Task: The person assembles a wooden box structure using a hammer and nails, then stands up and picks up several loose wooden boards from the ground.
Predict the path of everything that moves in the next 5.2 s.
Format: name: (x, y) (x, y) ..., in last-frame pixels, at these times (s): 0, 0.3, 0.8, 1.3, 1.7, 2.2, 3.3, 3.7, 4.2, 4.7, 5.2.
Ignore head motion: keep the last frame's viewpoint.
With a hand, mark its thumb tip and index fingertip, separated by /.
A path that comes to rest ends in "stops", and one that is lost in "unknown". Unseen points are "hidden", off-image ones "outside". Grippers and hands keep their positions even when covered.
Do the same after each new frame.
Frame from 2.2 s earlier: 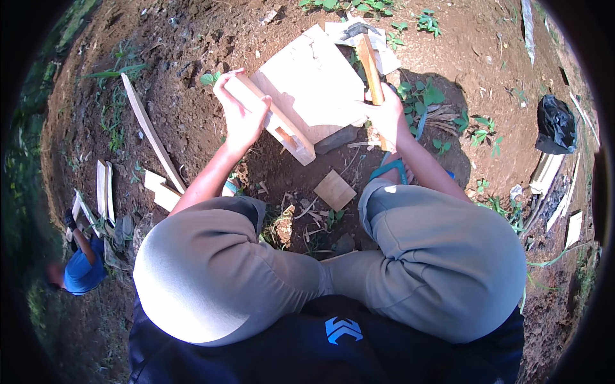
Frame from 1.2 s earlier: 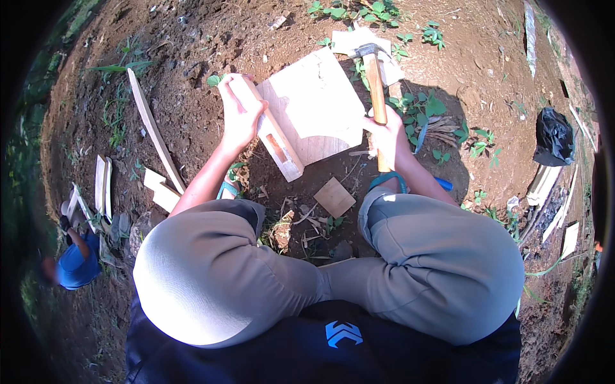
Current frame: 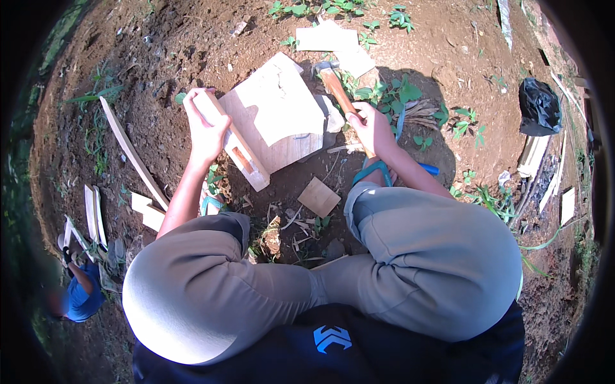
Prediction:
partly built wooden box: (265, 117) (266, 117) (265, 119) (264, 120) (273, 111) (279, 120) (281, 108) stops
small pale rectangular board: (327, 39) (327, 39) (327, 39) (333, 39) (343, 33) (334, 35) stops
left hand: (228, 117)/(204, 88) (226, 117)/(202, 91) (226, 116)/(202, 92) (229, 114)/(205, 90) (223, 113)/(204, 87) (212, 113)/(196, 90) (216, 86)/(196, 54) (157, 5)/outside (339, 20)/outside (314, 58)/(341, 35) (298, 42)/(321, 27)
right hand: (351, 118)/(355, 108) (360, 104)/(363, 97) (360, 69)/(364, 54) (370, 73)/(372, 65) (378, 66)/(374, 61) (335, 102)/(338, 102) (367, 197)/(366, 179) (368, 186)/(367, 169) (369, 182)/(369, 166) (381, 205)/(381, 192) (381, 195)/(381, 185)

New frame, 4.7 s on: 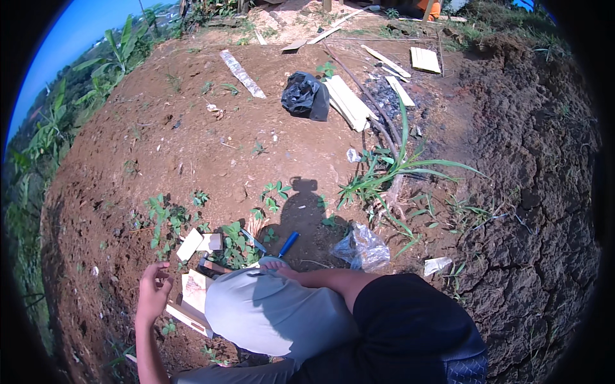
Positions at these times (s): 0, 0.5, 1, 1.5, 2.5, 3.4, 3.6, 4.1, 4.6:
left hand: (169, 281)/(167, 266) (168, 276)/(168, 263) (134, 277)/(141, 286) (102, 329)/(114, 321) outside outside outside/(350, 2) (380, 8)/(377, 11) (354, 34)/(353, 38)
right hand: (300, 285)/(293, 279) (296, 280)/(291, 276) (278, 275)/(274, 272) (474, 379)/(476, 363) (495, 203)/(495, 205) (515, 93)/(519, 96) (492, 71)/(494, 70) (423, 68)/(423, 69) (401, 88)/(402, 86)

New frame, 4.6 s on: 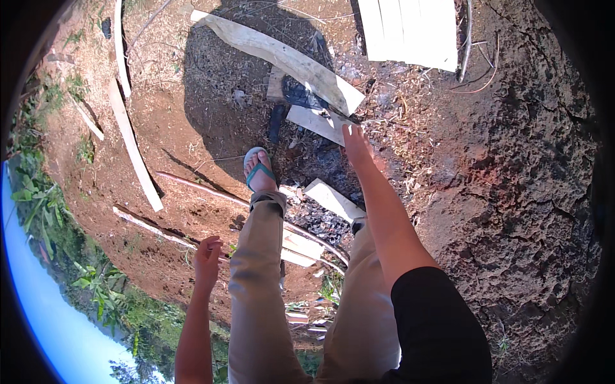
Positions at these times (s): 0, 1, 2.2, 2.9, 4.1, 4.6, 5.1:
wooden board with dark knot hole: (322, 125) (337, 147) hidden (445, 359) outside outside outside
right hand: (346, 144)/(346, 127) (358, 159)/(356, 152) outside/(483, 376) outside/(406, 355) outside outside outside

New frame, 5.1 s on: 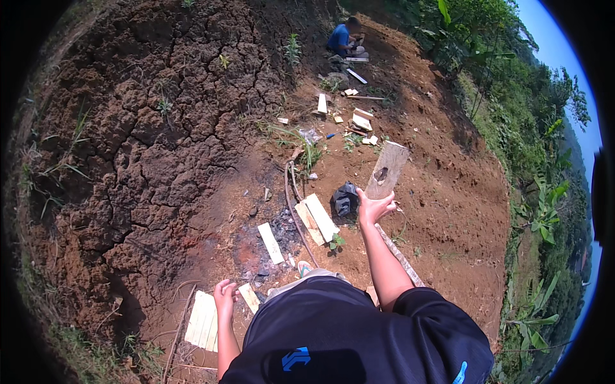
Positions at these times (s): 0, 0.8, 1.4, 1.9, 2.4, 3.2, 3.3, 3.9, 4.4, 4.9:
wooden board with dark knot hole: (385, 173) (360, 183) (346, 239) (365, 324) (356, 243) (356, 230) (364, 222) (394, 127) (383, 101) (373, 99)
left hand: (230, 285)/(228, 280) (249, 262)/(245, 258) (299, 241)/(298, 236) (236, 245)/(234, 247) (241, 211)/(241, 212) (233, 155)/(232, 155) (245, 151)/(244, 151) (308, 91)/(307, 91) (331, 72)/(331, 74) (327, 60)/(326, 61)
right hand: (359, 190)/(394, 192) (341, 207)/(370, 198) (343, 255)/(342, 252) (358, 321)/(361, 330) (348, 250)/(355, 259) (348, 228)/(357, 241) (356, 220)/(363, 234) (394, 128)/(390, 136) (379, 101)/(375, 104) (370, 97)/(366, 100)

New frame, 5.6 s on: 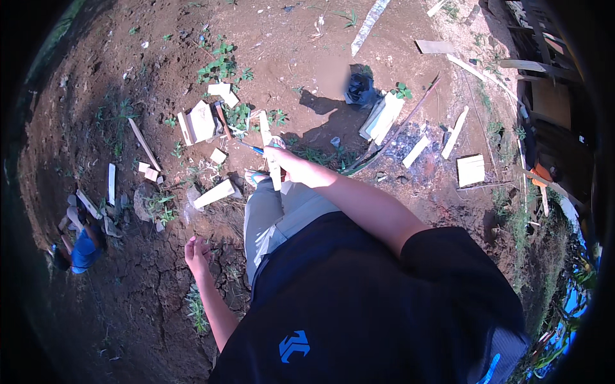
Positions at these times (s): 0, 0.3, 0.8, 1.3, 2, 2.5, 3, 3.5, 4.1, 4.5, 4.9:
wooden board with dark knot hole: (270, 149) (278, 126) (226, 106) (190, 116) (185, 128) stops
left hand: (196, 240)/(194, 237) (210, 207)/(208, 205) (188, 136)/(183, 133) (183, 136)/(180, 134) (195, 141)/(182, 139) (192, 145)/(184, 145) (188, 146)/(181, 147) (186, 151)/(179, 154) (196, 144)/(185, 147) stops
right hand: (263, 150)/(265, 158) (268, 124)/(267, 136) (223, 108)/(224, 114) (186, 123)/(192, 125) (192, 128)/(189, 127) (196, 110)/(186, 105) (200, 114)/(199, 111) (191, 109)/(184, 100) (186, 110)/(181, 103) (187, 108)/(182, 100) (188, 107)/(185, 98)

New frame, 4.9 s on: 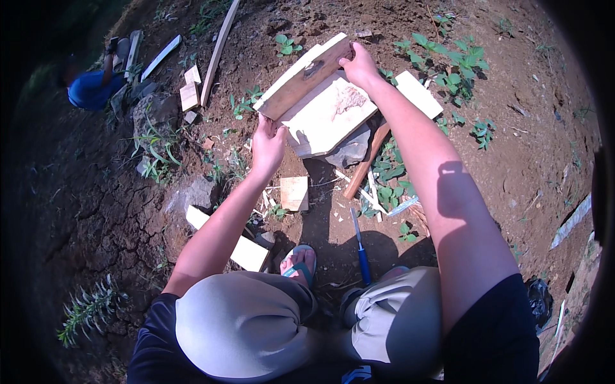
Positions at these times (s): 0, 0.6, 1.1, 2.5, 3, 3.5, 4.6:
wooden board with dark knot hole: (305, 78) (303, 81) (306, 79) (298, 79) (301, 77) (300, 78) (297, 121)
left hand: (284, 129)/(266, 107) (283, 128)/(270, 108) (291, 127)/(262, 110) (286, 126)/(270, 112) (287, 131)/(274, 111) (285, 139)/(269, 105) (279, 138)/(275, 138)
right hand: (339, 60)/(350, 45) (337, 63)/(340, 41) (342, 67)/(348, 39) (345, 71)/(343, 42) (340, 72)/(346, 45) (339, 70)/(346, 48) (360, 86)/(359, 60)

